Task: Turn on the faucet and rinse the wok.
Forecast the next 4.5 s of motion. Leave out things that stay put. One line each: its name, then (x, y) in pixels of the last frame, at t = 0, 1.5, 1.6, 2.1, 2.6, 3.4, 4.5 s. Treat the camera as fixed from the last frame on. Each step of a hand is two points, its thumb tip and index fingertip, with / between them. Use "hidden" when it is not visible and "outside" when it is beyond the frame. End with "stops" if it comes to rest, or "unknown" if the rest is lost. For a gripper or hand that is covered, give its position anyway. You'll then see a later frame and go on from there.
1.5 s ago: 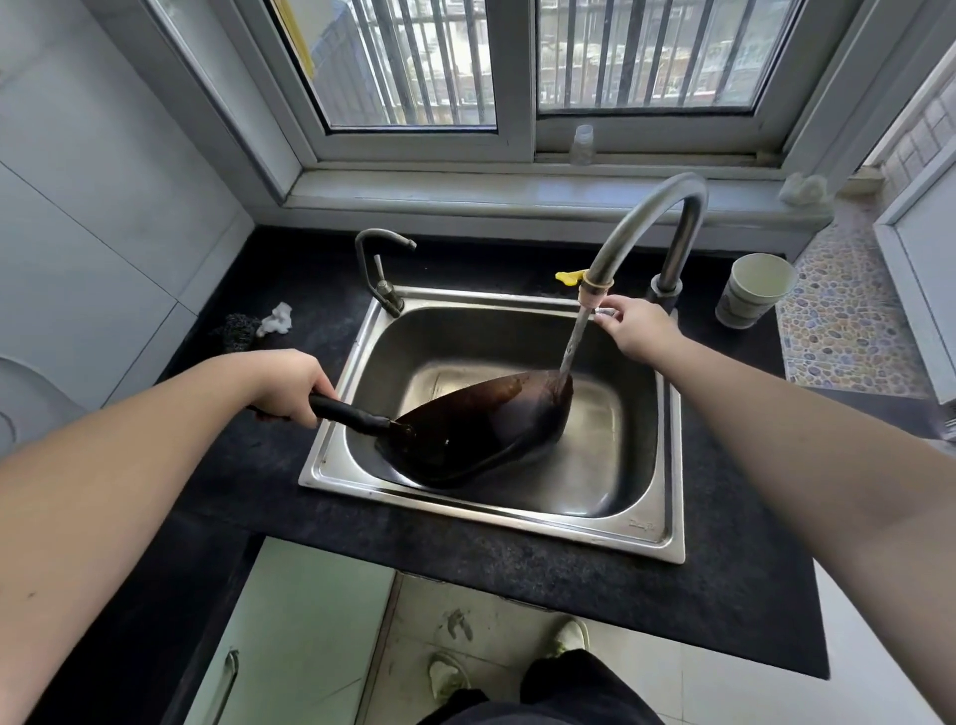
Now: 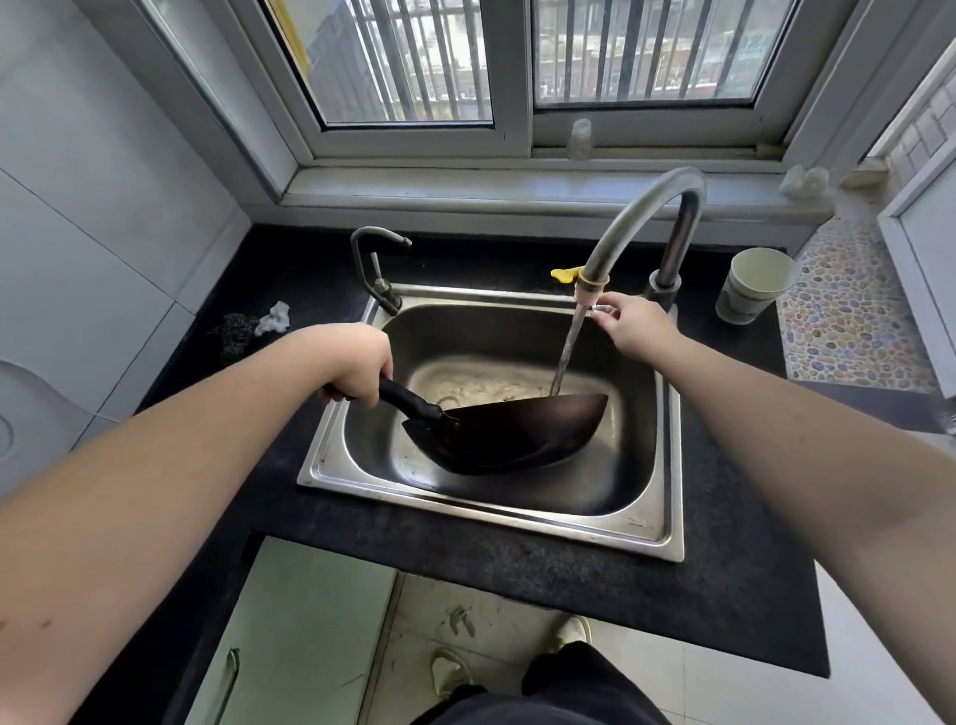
black wok with long handle: (505, 432) (511, 424) (513, 424) (513, 425) (508, 427) (483, 446) (495, 431)
left hand: (358, 395)/(376, 397) (479, 542)/(474, 550) (487, 537)/(473, 544) (486, 514)/(471, 542) (489, 520)/(471, 540) (489, 551)/(477, 551) (405, 607)/(407, 596)
right hand: (592, 310)/(589, 304) (591, 308)/(592, 307) (592, 308)/(592, 306) (607, 301)/(602, 304) (620, 310)/(622, 313) (517, 537)/(501, 553) (411, 521)/(398, 543)

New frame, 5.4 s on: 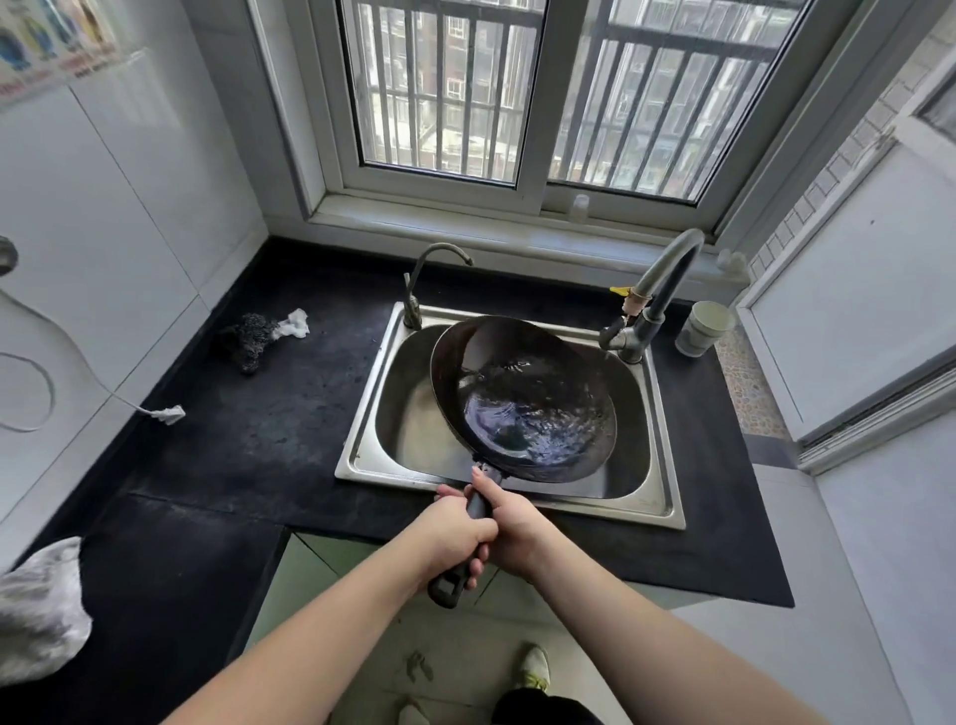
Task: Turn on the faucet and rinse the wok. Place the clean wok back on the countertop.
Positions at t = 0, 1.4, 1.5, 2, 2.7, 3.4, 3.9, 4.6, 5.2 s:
black wok with long handle: (523, 399) (524, 385) (530, 380) (539, 377) (517, 384) (534, 366) (533, 371) (538, 361) (538, 353)
left hand: (484, 533)/(487, 531) (473, 534)/(472, 532) (474, 541)/(473, 538) (494, 544)/(496, 543) (500, 498)/(484, 504) unknown
right hand: (466, 468)/(435, 495) (459, 472)/(436, 498) (459, 478)/(437, 503) (473, 491)/(467, 510) (479, 472)/(475, 495) (495, 439)/(493, 475) (492, 449)/(499, 487) (493, 449)/(501, 486) (491, 458)/(500, 490)

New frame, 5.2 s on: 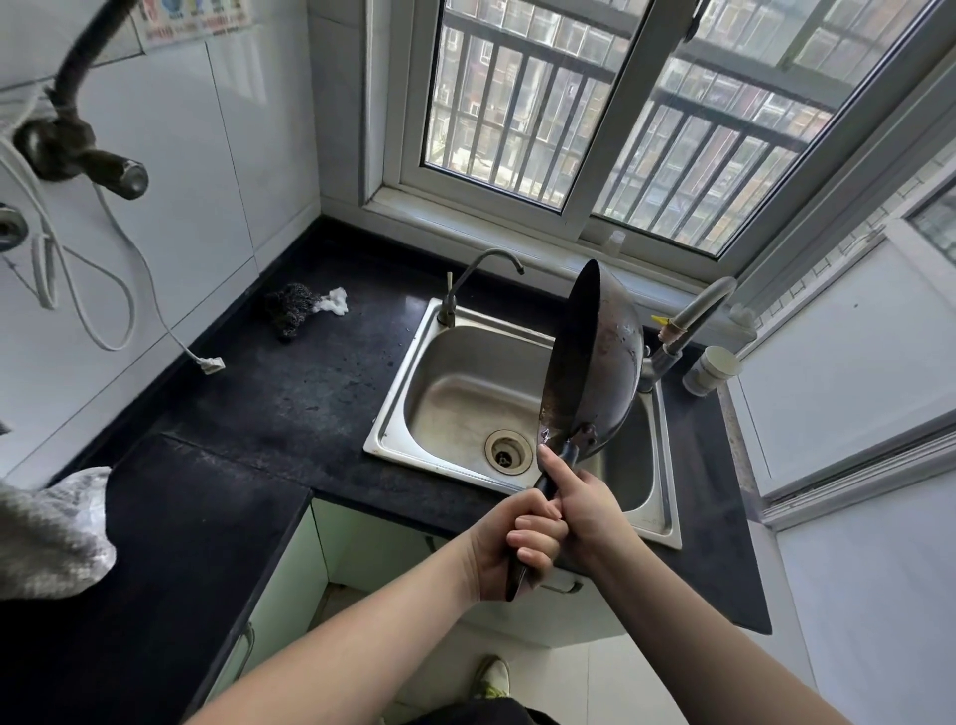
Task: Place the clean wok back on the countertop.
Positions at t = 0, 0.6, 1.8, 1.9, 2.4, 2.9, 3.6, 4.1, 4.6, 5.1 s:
black wok with long handle: (593, 359) (592, 345) (537, 407) (533, 408) (538, 388) (513, 361) (571, 296) (584, 284) (613, 286) (620, 295)
right hand: (538, 446)/(535, 480) (537, 439)/(541, 472) (458, 453)/(453, 485) (453, 469)/(451, 494) (467, 495)/(489, 513) (445, 494)/(473, 504) (460, 431)/(479, 447) (483, 443)/(504, 447) (507, 432)/(523, 441) (521, 448)/(537, 454)

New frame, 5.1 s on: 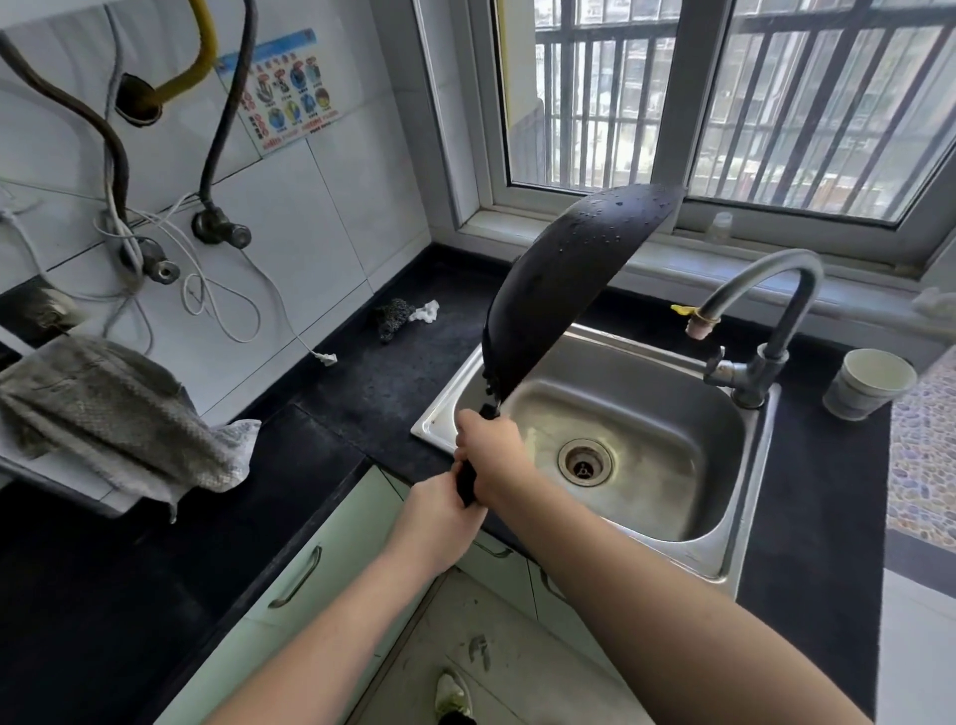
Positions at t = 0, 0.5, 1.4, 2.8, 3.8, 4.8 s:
black wok with long handle: (569, 283) (550, 318) (520, 346) outside hidden hidden
left hand: (475, 496)/(466, 511) (490, 501)/(485, 514) (475, 541)/(464, 558) outside unknown
right hand: (461, 430)/(467, 436) (467, 446)/(479, 441) (438, 455)/(450, 480) outside unknown

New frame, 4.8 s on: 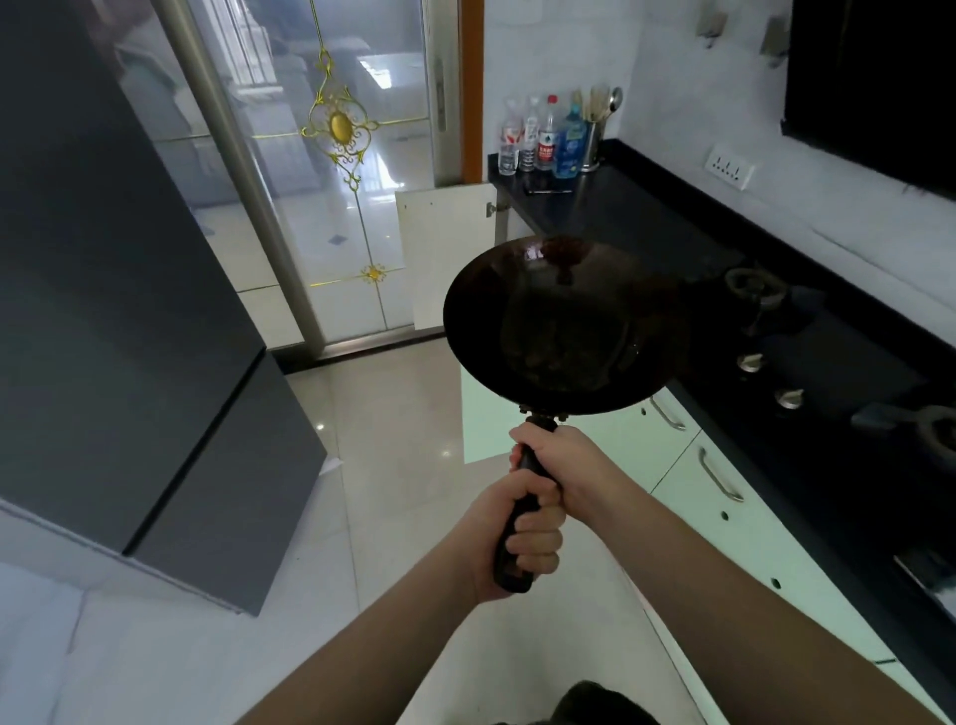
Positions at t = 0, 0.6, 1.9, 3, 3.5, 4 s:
black wok with long handle: (563, 324) (585, 225) (575, 181) (659, 182) (658, 192) (661, 192)
left hand: (557, 490)/(538, 504) (573, 318)/(560, 321) (544, 230)/(534, 228) (615, 218)/(606, 215) (602, 229)/(595, 235) (595, 226)/(586, 236)
right hand: (511, 435)/(514, 456) (540, 305)/(542, 313) (537, 231)/(533, 231) (609, 225)/(605, 225) (607, 223)/(599, 231) (620, 245)/(605, 247)

